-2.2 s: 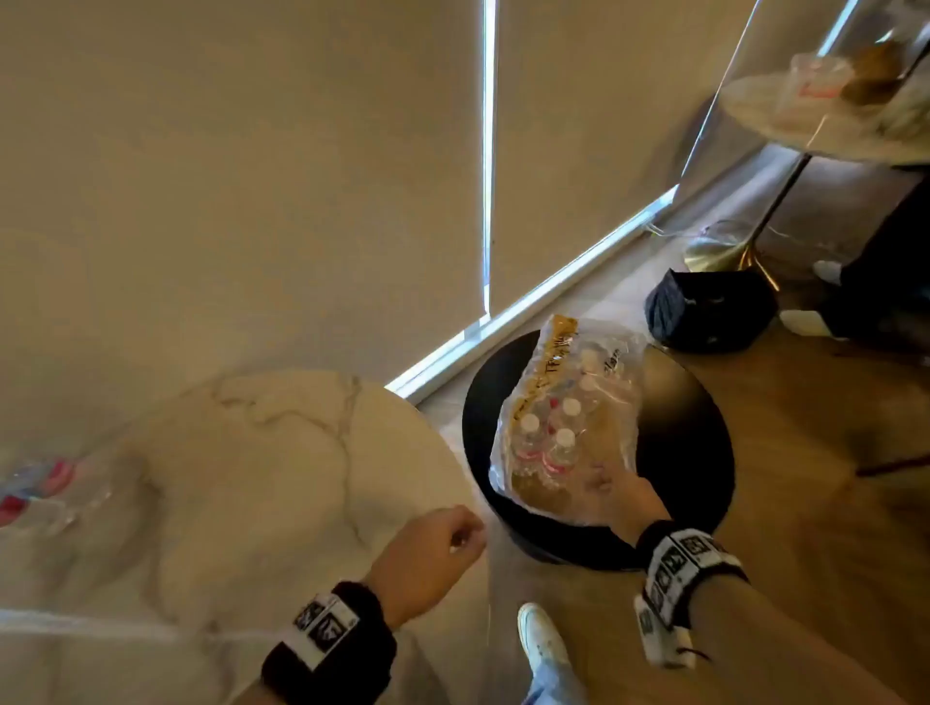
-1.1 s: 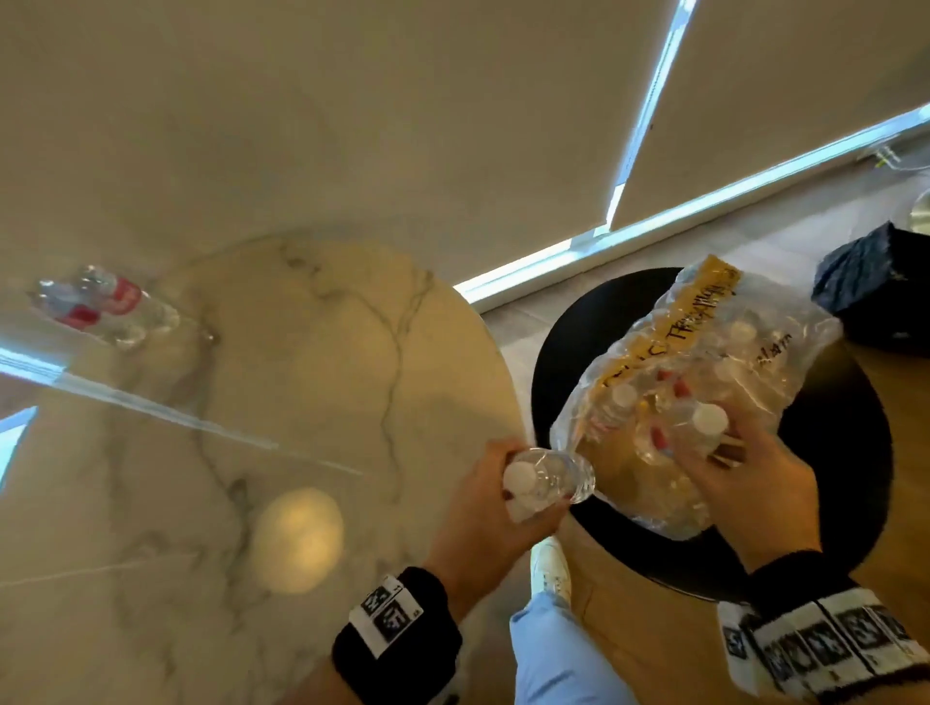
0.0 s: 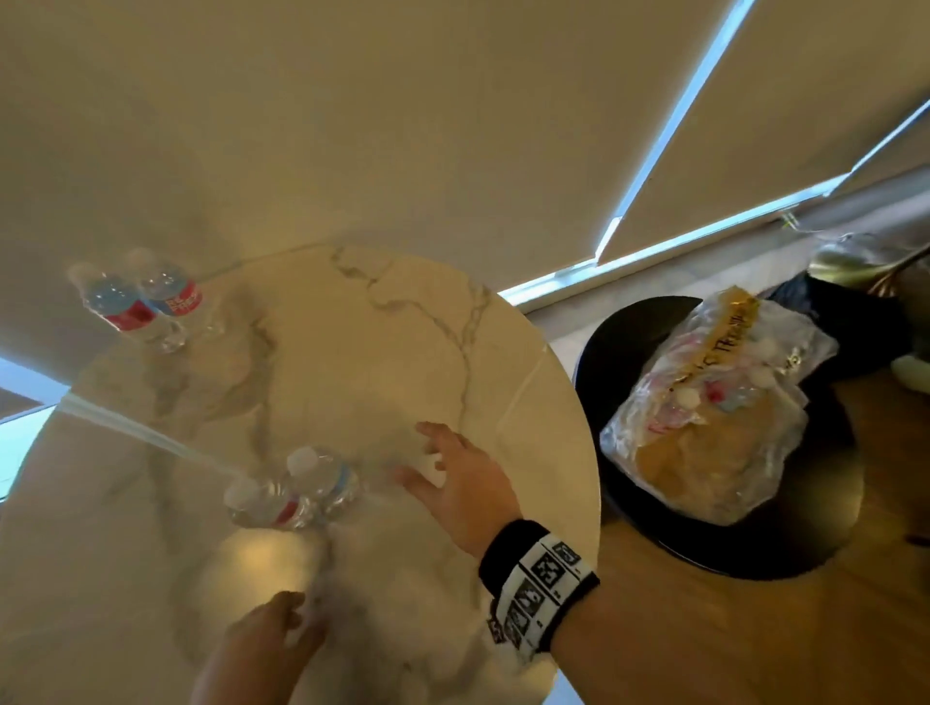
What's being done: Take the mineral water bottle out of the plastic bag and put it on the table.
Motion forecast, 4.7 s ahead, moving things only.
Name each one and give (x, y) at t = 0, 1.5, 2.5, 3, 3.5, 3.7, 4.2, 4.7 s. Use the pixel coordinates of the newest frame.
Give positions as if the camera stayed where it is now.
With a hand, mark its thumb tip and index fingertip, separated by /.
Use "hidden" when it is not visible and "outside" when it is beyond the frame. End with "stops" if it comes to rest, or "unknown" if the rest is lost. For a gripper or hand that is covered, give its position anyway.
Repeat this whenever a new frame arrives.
small water bottle: hidden (570, 461) (290, 554) stops
small water bottle: hidden (639, 445) (348, 525) stops
small water bottle: hidden hidden hidden hidden (735, 380) (759, 407) (602, 495) (337, 619)
small water bottle: hidden hidden hidden hidden hidden (742, 398) (642, 480) (400, 536)
left hand: (331, 625)/(313, 605) (616, 484)/(573, 436) (463, 602)/(448, 586) (726, 443)/(717, 437) (721, 392)/(698, 381) (747, 421)/(726, 384) (599, 507)/(556, 472) (383, 592)/(337, 573)
right hand: (394, 473)/(416, 429) (634, 474)/(641, 429) (573, 484)/(570, 490) (735, 410)/(727, 410) (735, 380)/(730, 382) (732, 409)/(727, 403) (634, 508)/(636, 454) (392, 569)/(394, 506)

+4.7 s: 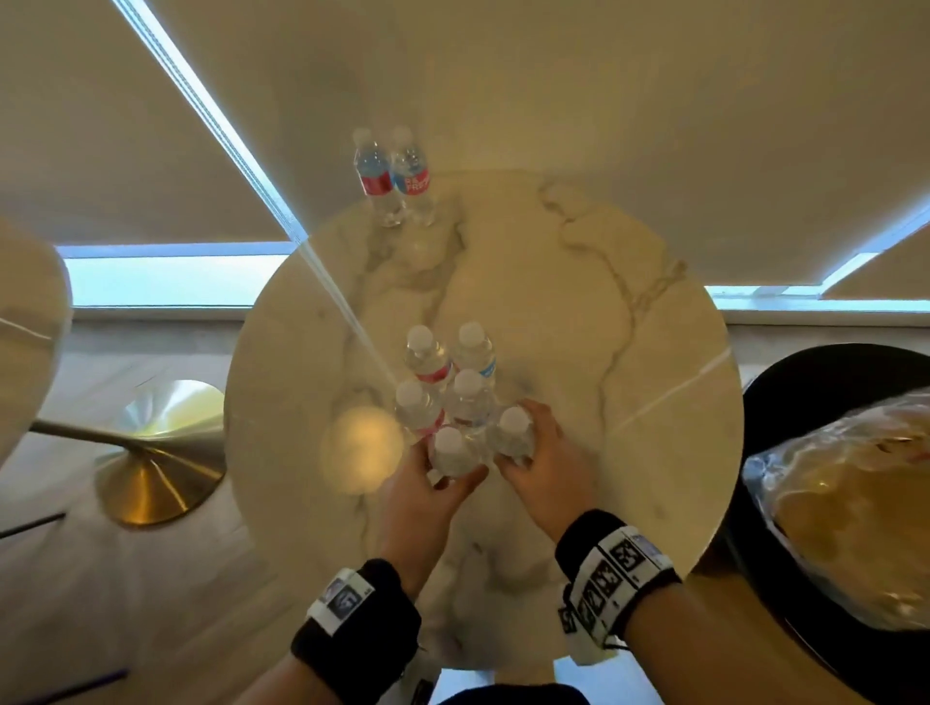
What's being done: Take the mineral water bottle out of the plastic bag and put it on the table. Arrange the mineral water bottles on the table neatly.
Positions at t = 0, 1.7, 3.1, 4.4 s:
small water bottle: (429, 360) (429, 360) (429, 360) (451, 182)
small water bottle: (474, 355) (474, 355) (474, 355) (487, 185)
small water bottle: hidden (885, 501) (615, 392) (615, 392)
small water bottle: hidden outside (675, 393) (675, 393)
left hand: (484, 468)/(452, 437) (919, 514)/(911, 467) (618, 415)/(595, 399) (453, 158)/(454, 138)
right hand: (495, 457)/(515, 409) outside (693, 411)/(718, 360) (490, 143)/(478, 141)

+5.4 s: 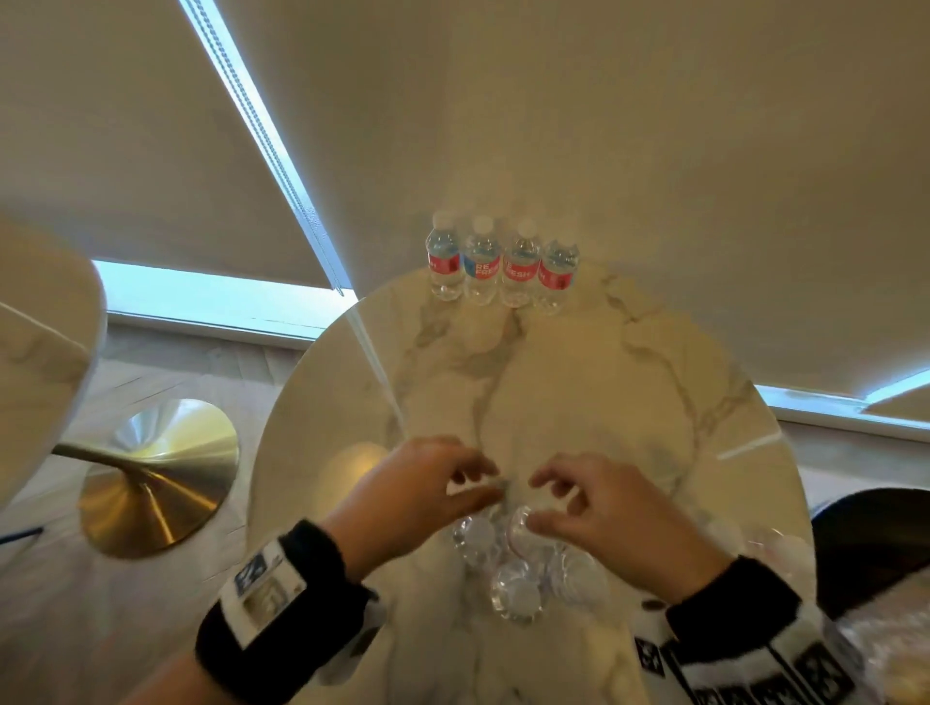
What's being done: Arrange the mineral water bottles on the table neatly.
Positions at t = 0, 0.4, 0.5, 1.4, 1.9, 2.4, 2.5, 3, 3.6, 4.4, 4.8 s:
small water bottle: (477, 535) (482, 519) (473, 472) (440, 296) (438, 283) stops
small water bottle: (530, 532) (532, 505) (527, 463) (472, 287) stops
small water bottle: (517, 590) (517, 590) (517, 590) (517, 590) (517, 590) (520, 562) (519, 501) (516, 312) (518, 310) (506, 290) (506, 290)
small water bottle: (578, 577) (578, 577) (578, 577) (578, 577) (578, 577) (567, 524) (562, 472) (552, 307) (550, 308) (552, 300) (552, 300)
small water bottle: (685, 537) (685, 537) (685, 537) (685, 537) (685, 537) (685, 537) (685, 537) (685, 537) (685, 537) (685, 537) (713, 541)
left hand: (506, 494)/(498, 472) (482, 519)/(487, 485) (473, 460)/(473, 432) (447, 269)/(432, 231) (521, 540)/(520, 509) (536, 574)/(540, 528) (526, 507)/(529, 470) (527, 284)/(522, 267) (530, 271)/(516, 256) (648, 438)/(640, 411) (732, 559)/(742, 523)
right hand: (522, 524)/(527, 489) (536, 498)/(527, 481) (532, 447)/(524, 434) (474, 280)/(466, 240) (543, 560)/(543, 522) (580, 533)/(562, 516) (576, 477)/(559, 458) (569, 280)/(550, 273) (553, 276)/(562, 264) (719, 412)/(732, 405) (784, 569)/(772, 536)

